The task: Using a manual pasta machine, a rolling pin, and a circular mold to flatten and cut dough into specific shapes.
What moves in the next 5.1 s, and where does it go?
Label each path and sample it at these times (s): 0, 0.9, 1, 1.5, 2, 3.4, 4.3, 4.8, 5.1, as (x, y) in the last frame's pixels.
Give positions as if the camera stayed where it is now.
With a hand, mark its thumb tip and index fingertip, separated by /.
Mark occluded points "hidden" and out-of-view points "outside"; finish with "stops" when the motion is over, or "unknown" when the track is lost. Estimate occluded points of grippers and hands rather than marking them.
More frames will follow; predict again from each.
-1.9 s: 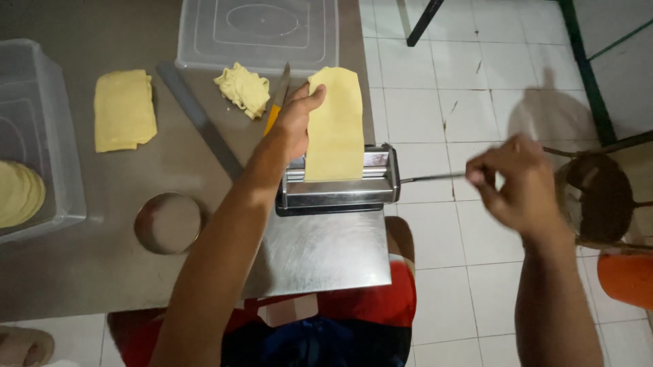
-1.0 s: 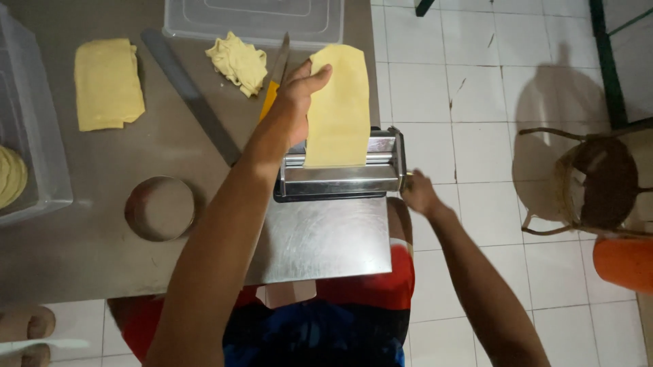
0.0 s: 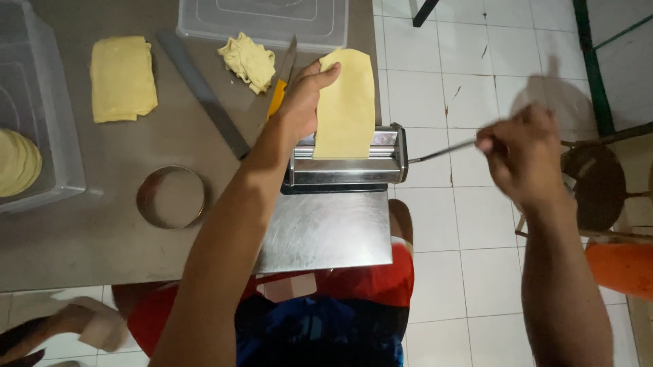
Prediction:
long yellow dough sheet: (345, 105) (348, 111) (350, 110) (345, 115) (347, 117) (345, 122) (346, 125) stops
pasta machine crank handle: (447, 151) (411, 155) (414, 166) (427, 202) (448, 139) (413, 198) (436, 128) (407, 148) (408, 174)
left hand: (339, 66)/(323, 63) (338, 71)/(340, 63) (339, 69)/(341, 62) (346, 74)/(357, 65) (352, 75)/(361, 65) (349, 77)/(357, 75) (351, 78)/(361, 81) (351, 72)/(358, 77) (348, 67)/(357, 76)
right hand: (483, 142)/(478, 147) (395, 147)/(398, 152) (396, 170)/(400, 172) (438, 243)/(445, 248) (480, 118)/(480, 126) (408, 235)/(417, 242) (458, 94)/(458, 106) (396, 125)/(397, 133) (397, 181)/(394, 187)

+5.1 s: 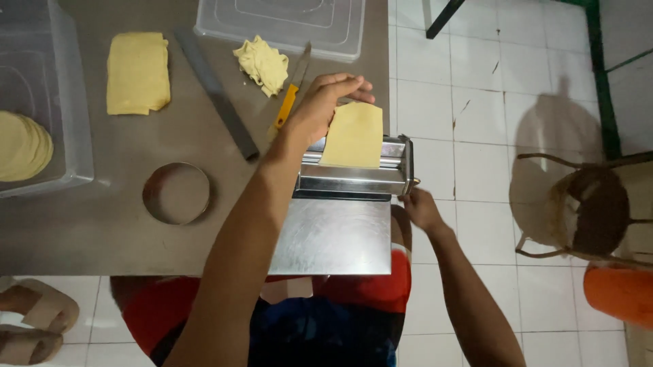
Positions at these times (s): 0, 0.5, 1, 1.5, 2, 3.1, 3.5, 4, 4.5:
long yellow dough sheet: (353, 136) (353, 140) (355, 141) (353, 142) (354, 146) (355, 150) (351, 152) (355, 152) (357, 155)
pasta machine crank handle: (413, 185) (438, 214) (453, 150) (414, 165) (416, 211) (433, 136) (413, 156) (412, 194) (443, 212)
left hand: (362, 77)/(370, 86) (364, 80)/(370, 92) (370, 85)/(373, 98) (370, 85)/(369, 97) (367, 88)/(366, 97) (372, 90)/(373, 99) (363, 83)/(366, 92) (362, 80)/(362, 90) (363, 86)/(361, 97)
right hand: (401, 191)/(398, 197) (455, 257)/(462, 260) (489, 131)/(489, 138) (405, 152)/(402, 149) (415, 248)/(414, 249) (448, 94)/(448, 106) (408, 128)/(406, 136) (404, 218)/(405, 226) (477, 256)/(468, 250)

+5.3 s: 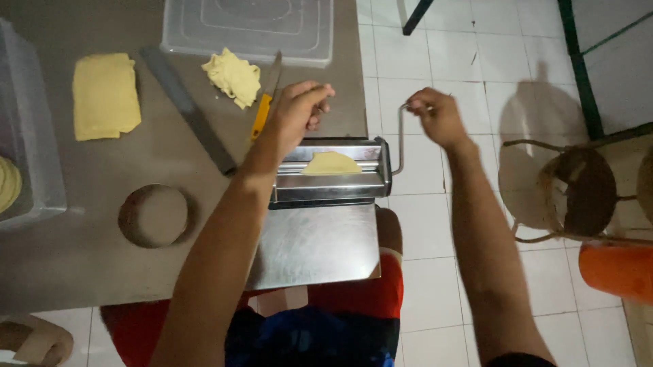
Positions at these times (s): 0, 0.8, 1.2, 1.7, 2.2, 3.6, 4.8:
long yellow dough sheet: (332, 164) (333, 164) (331, 169) (331, 169) (328, 172) hidden (330, 217)
pasta machine crank handle: (401, 139) (400, 217) (426, 198) (406, 135) (393, 193) (399, 181) (399, 181)
left hand: (328, 86)/(330, 94) (326, 84)/(329, 93) (329, 91)/(330, 99) (327, 87)/(332, 98) (327, 86)/(333, 97) (321, 83)/(327, 90) (304, 237)/(313, 231)
right hand: (409, 101)/(407, 106) (409, 252)/(405, 254) (484, 213)/(473, 207) (425, 96)/(421, 104) (395, 206)/(393, 213) (397, 175)/(398, 165) (332, 223)/(333, 224)

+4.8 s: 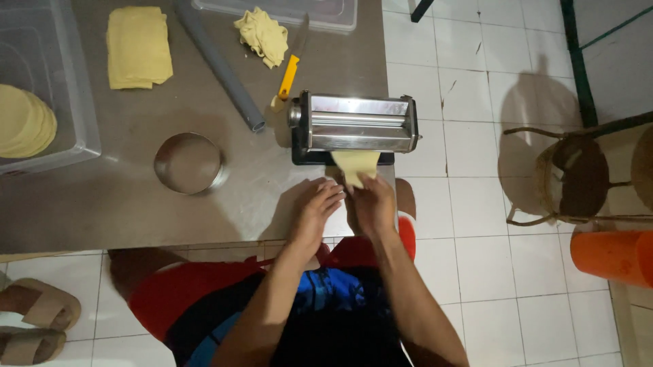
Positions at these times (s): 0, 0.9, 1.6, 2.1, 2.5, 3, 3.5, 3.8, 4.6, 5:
long yellow dough sheet: (356, 165) (363, 196) (370, 229) (365, 235) (377, 253) (406, 269) (313, 251) (273, 240) (267, 219) (273, 204)
left hand: (329, 185)/(334, 184) (359, 195)/(374, 190) (355, 257)/(362, 238) (318, 170)/(354, 176) (332, 178)/(347, 182) (329, 183)/(341, 181) (181, 210)/(209, 191) (129, 226)/(165, 206) (158, 216)/(155, 206) (138, 185)/(160, 176)
right hand: (358, 170)/(359, 171) (405, 223)/(367, 209) (433, 216)/(378, 208) (437, 268)/(414, 268) (448, 314)/(398, 287) outside/(496, 331) (440, 298)/(402, 283) (397, 261)/(370, 258) (375, 222)/(360, 211) (385, 218)/(366, 207)

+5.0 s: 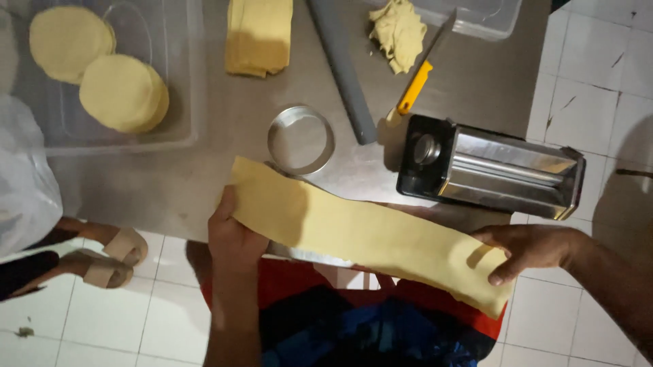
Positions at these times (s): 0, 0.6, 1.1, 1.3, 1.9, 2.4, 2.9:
long yellow dough sheet: (367, 234) (345, 228) (332, 227) (324, 221) (317, 217) stops
left hand: (238, 189)/(258, 178) (203, 184)/(226, 170) (187, 189)/(183, 171) (176, 179)/(192, 172) (173, 189)/(171, 169) (184, 188)/(187, 172) (190, 198)/(187, 174)
right hand: (492, 283)/(460, 251) (483, 287)/(449, 254) (476, 265)/(461, 235) (474, 256)/(456, 251) (468, 251)/(465, 249) (465, 246)/(474, 224) (330, 250)/(347, 211)

